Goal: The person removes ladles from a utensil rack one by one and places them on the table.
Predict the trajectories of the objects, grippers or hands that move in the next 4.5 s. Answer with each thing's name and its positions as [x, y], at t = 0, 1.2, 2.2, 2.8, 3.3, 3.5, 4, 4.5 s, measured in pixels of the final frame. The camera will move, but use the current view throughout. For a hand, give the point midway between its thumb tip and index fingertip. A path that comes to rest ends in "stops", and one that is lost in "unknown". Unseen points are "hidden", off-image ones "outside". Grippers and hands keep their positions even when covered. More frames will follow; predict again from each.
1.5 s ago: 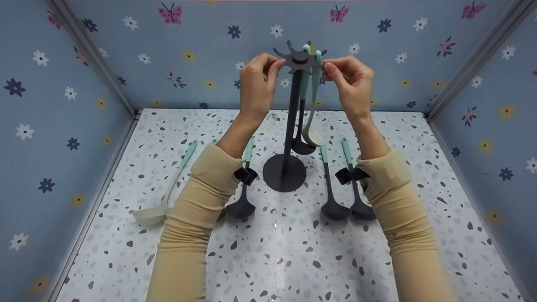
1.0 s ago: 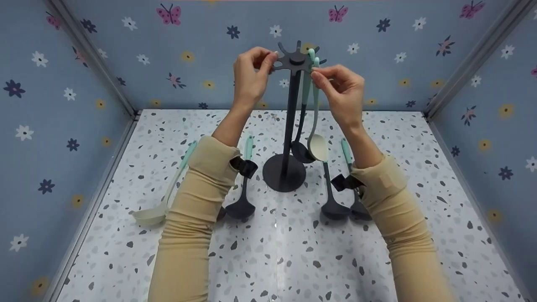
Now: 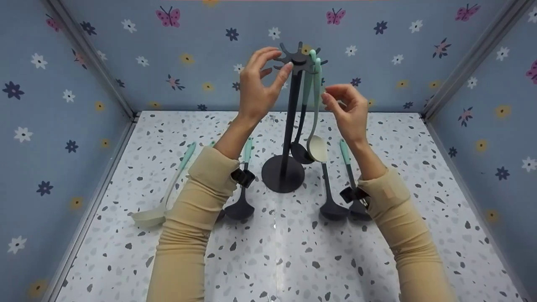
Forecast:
cream ladle with mint handle: [316, 111] [316, 111] [320, 110] [325, 111] [340, 110] [347, 112] [368, 126] [380, 145]
right hand: [319, 90] [309, 119] [309, 120] [316, 120] [329, 120] [337, 122] [359, 133] [372, 148]

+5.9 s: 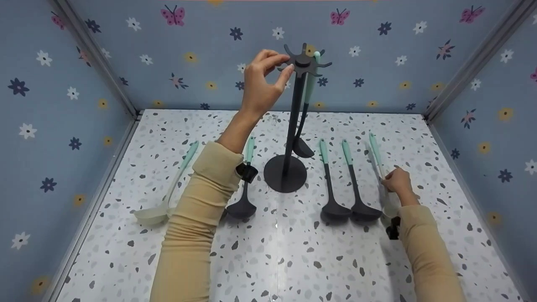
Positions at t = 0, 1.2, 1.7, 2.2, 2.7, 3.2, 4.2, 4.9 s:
right hand: [378, 177] [375, 181] [371, 166] [347, 147] [325, 128] [309, 120] [296, 115] [300, 114]

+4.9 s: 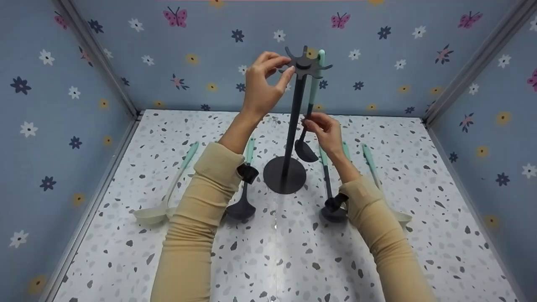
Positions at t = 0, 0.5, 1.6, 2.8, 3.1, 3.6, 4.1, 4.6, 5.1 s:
black ladle with mint handle: [310, 108] [319, 105] [371, 126] [402, 161] [403, 162] [408, 168] [407, 178] [404, 180] [403, 180]
right hand: [301, 116] [309, 113] [363, 127] [394, 158] [396, 159] [401, 165] [401, 174] [398, 178] [402, 179]

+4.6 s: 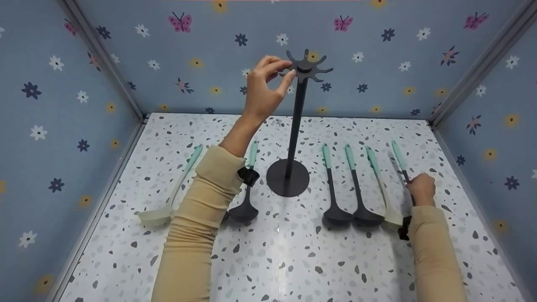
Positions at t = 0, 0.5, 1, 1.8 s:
right hand: [403, 181] [407, 182] [404, 184] [393, 173]

